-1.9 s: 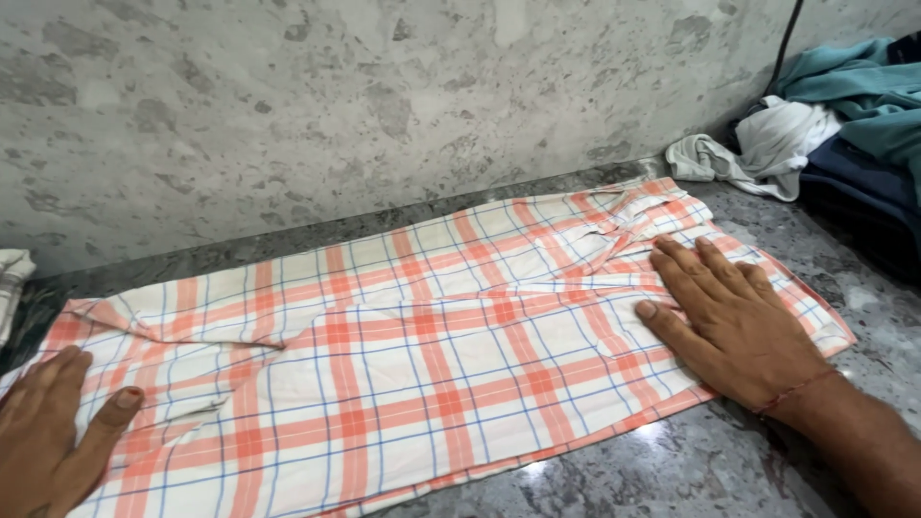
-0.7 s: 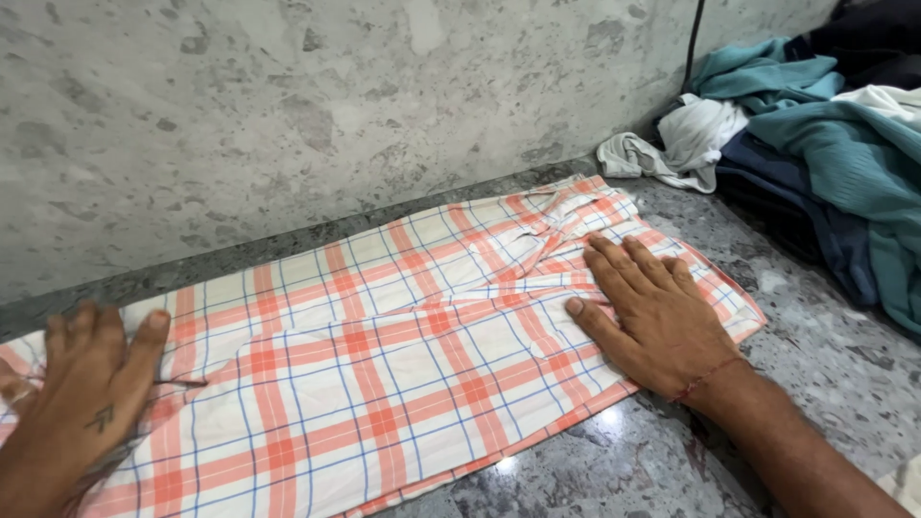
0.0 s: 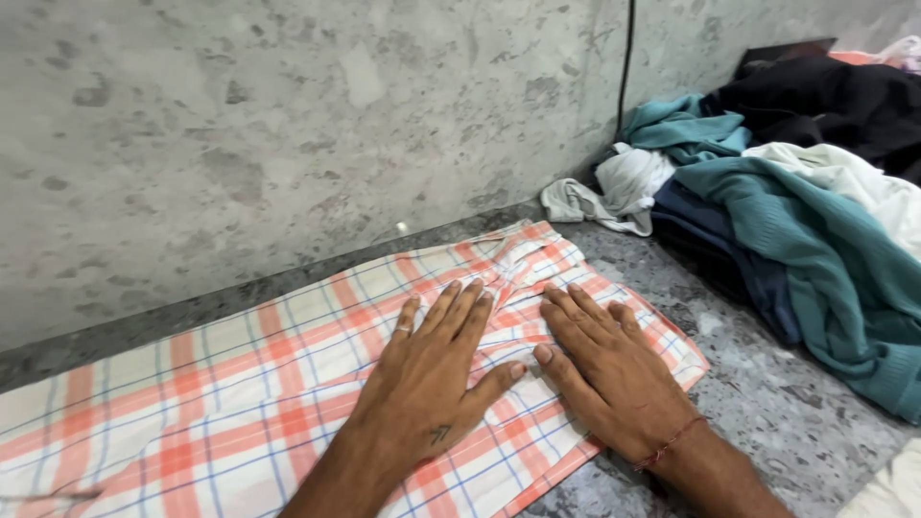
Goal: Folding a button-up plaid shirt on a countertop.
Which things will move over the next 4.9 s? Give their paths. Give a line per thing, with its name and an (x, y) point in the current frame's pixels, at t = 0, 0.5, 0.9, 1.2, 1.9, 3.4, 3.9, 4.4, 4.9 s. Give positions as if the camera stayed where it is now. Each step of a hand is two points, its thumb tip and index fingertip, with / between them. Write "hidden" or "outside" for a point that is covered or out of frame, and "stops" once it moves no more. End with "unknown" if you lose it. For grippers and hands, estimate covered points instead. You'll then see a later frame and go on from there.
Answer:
coral and white plaid shirt: (309, 403) (309, 403) (309, 403) (276, 398) (276, 397) (160, 464) (155, 481) stops
left hand: (521, 369)/(481, 295) (514, 369)/(485, 295) (506, 371)/(477, 291) (502, 371)/(469, 291) (499, 370)/(471, 301) (239, 313)/(340, 304) (274, 289)/(353, 288) (290, 287)/(335, 291) (289, 364)/(253, 309)
right hand: (544, 360)/(549, 303) (585, 308)/(627, 262) (533, 259)/(596, 265) (506, 269)/(584, 268) (509, 264)/(588, 251) (280, 340)/(317, 282) (397, 285)/(349, 275) (377, 407)/(368, 422) outside/(310, 463)

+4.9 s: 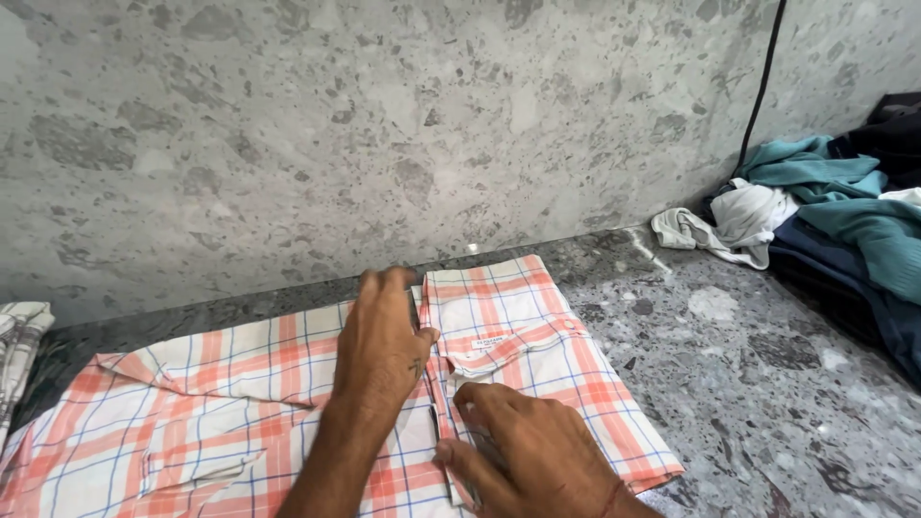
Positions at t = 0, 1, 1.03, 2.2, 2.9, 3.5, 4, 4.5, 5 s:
coral and white plaid shirt: (338, 403) (320, 414) (320, 414) (329, 415) (337, 409) stops
left hand: (434, 334)/(407, 285) (457, 356)/(438, 353) (454, 351)/(437, 348) (427, 294)/(414, 276) (512, 344)/(498, 302) (489, 343)/(459, 299) (497, 332)/(445, 277) (490, 331)/(450, 275) (496, 355)/(441, 282)
right hand: (448, 445)/(464, 410) (500, 381)/(491, 316) (500, 373)/(496, 313) (491, 446)/(477, 416) (527, 334)/(532, 296) (515, 339)/(529, 303) (490, 285)/(508, 260) (499, 305)/(505, 271) (470, 314)/(460, 280)

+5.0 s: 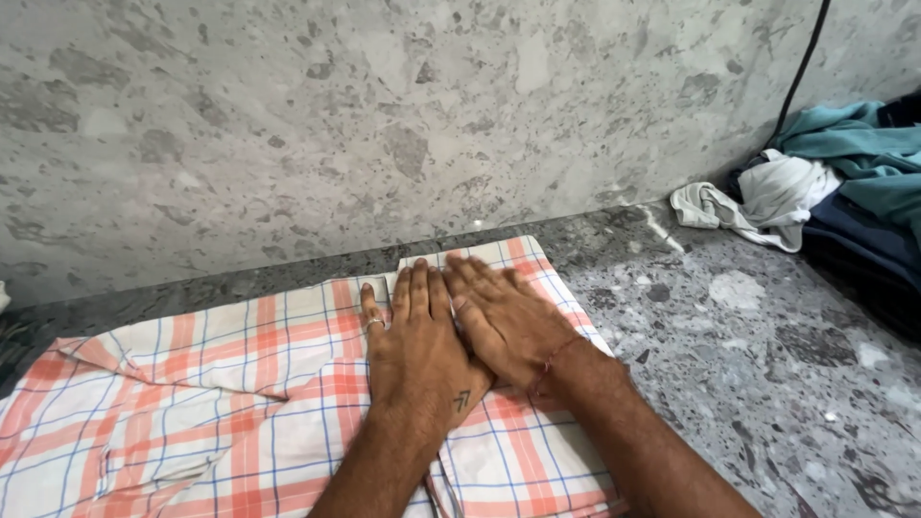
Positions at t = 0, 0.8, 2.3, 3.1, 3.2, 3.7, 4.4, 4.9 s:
coral and white plaid shirt: (319, 400) (319, 400) (319, 400) (319, 400) (319, 400) (323, 416) (366, 415) (305, 438)
left hand: (492, 354)/(432, 270) (465, 332)/(428, 273) (546, 486)/(457, 340) (583, 489)/(467, 337) (589, 486)/(468, 343) (517, 426)/(448, 342) (387, 323)/(434, 324) (268, 318)/(410, 339)
right hand: (462, 308)/(454, 267) (481, 363)/(478, 295) unknown

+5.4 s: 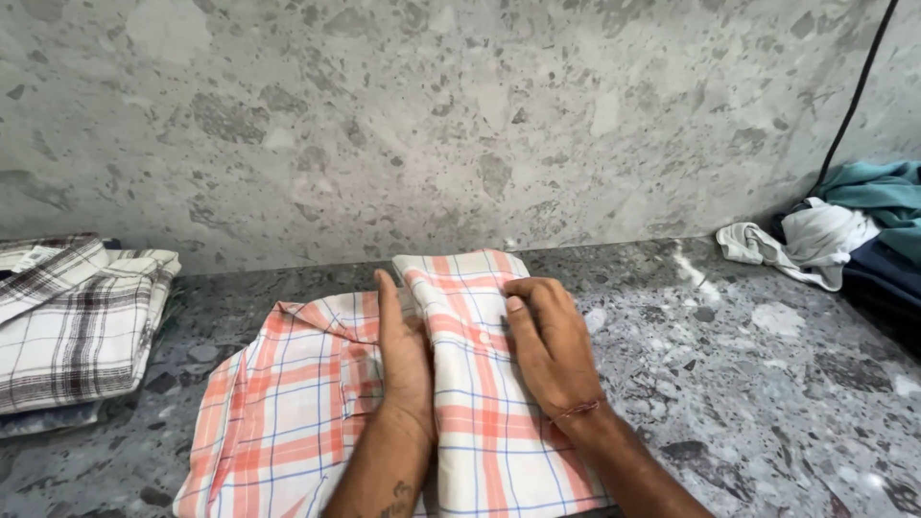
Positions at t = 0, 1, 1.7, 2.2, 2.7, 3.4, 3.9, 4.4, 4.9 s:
coral and white plaid shirt: (403, 391) (406, 400) (409, 395) (409, 399) (409, 397) (407, 400) (398, 414) stops
left hand: (378, 273)/(460, 268) (399, 300)/(387, 270) (394, 298)/(383, 269) (393, 303)/(382, 273) (392, 304)/(382, 272) (387, 301)/(379, 273) (398, 315)/(405, 272) (446, 325)/(398, 293) (437, 335)/(420, 297)
right hand: (517, 302)/(511, 292) (393, 439)/(423, 342) outside/(452, 426) (431, 504)/(444, 476) (458, 502)/(460, 482) (431, 487)/(453, 489) (440, 339)/(456, 300) (478, 302)/(496, 274) (481, 308)/(486, 285)

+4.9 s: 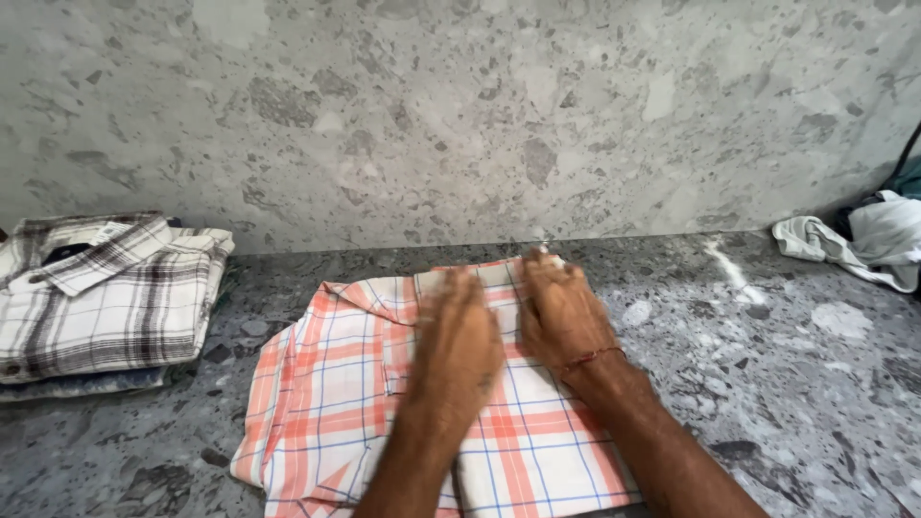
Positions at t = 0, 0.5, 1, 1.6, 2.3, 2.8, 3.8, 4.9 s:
left hand: (481, 314)/(463, 275) (496, 312)/(444, 276) (527, 332)/(479, 294) (581, 432)/(494, 337) (603, 490)/(488, 357) (570, 430)/(476, 337) (526, 322)/(451, 278) (523, 322)/(467, 277)
right hand: (526, 289)/(530, 266) (520, 289)/(541, 258) (517, 349)/(526, 295) (536, 439)/(528, 358) (564, 451)/(571, 357) (556, 387)/(575, 330) (504, 312)/(517, 273) (488, 322)/(504, 278)

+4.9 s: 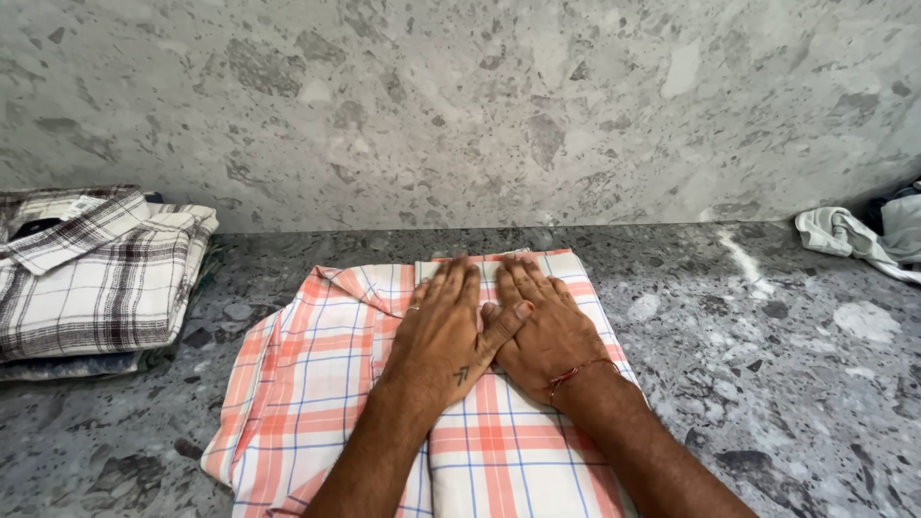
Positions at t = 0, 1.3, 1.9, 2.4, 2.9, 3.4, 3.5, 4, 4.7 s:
coral and white plaid shirt: (424, 386) (434, 387) (529, 380) (508, 383) (429, 389) (410, 389) (412, 397) stops
left hand: (525, 316)/(468, 264) (506, 306)/(435, 267) (477, 297)/(467, 325) (423, 241)/(480, 296) (382, 271)/(393, 297) (331, 316)/(322, 322) (330, 319)/(305, 313) (421, 315)/(375, 271) (464, 479)/(388, 334)
right hand: (488, 314)/(507, 267) (573, 311)/(621, 311) (642, 272)/(655, 279) (491, 271)/(514, 233) (396, 283)/(390, 281) (422, 331)/(438, 288) (412, 345)/(433, 292) (424, 332)/(426, 284) (434, 398)/(465, 316)

